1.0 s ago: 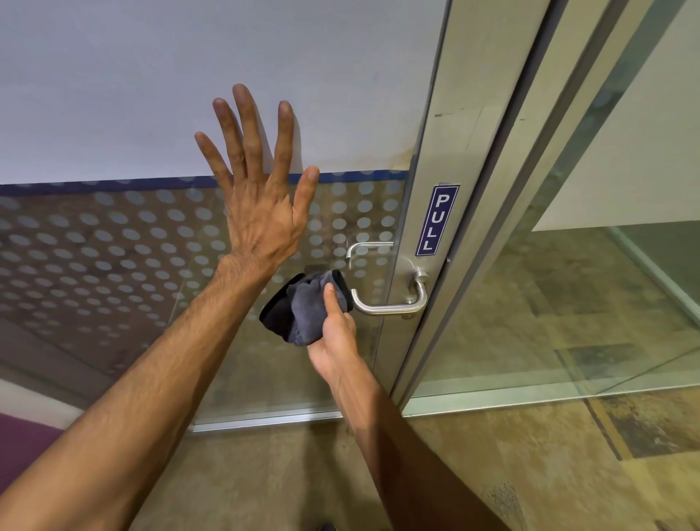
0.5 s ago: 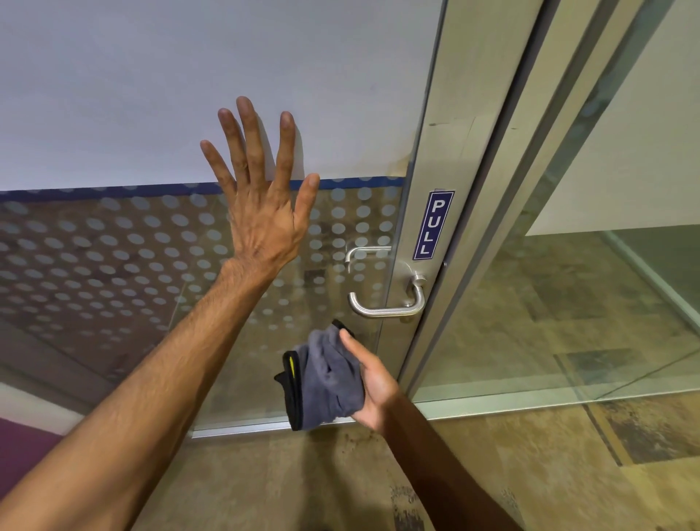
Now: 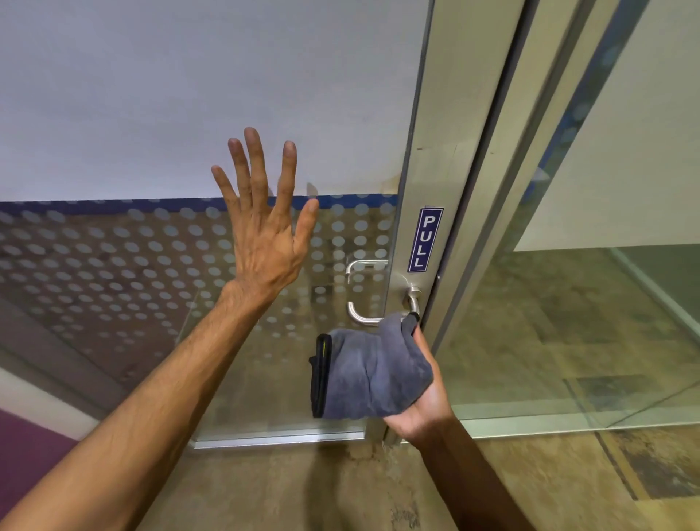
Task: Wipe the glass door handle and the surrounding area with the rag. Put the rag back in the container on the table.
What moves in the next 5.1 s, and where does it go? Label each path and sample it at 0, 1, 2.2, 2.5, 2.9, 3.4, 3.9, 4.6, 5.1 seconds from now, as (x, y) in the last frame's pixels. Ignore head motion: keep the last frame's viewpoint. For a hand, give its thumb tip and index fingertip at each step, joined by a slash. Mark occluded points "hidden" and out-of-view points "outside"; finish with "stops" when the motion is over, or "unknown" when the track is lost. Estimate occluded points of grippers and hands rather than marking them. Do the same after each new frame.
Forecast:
gray rag with black trim: (370, 370) (472, 367) hidden hidden hidden hidden hidden hidden hidden
left hand: (309, 190)/(276, 142) (430, 352)/(418, 318) outside unknown
right hand: (402, 328)/(373, 331) (590, 314)/(478, 327) unknown

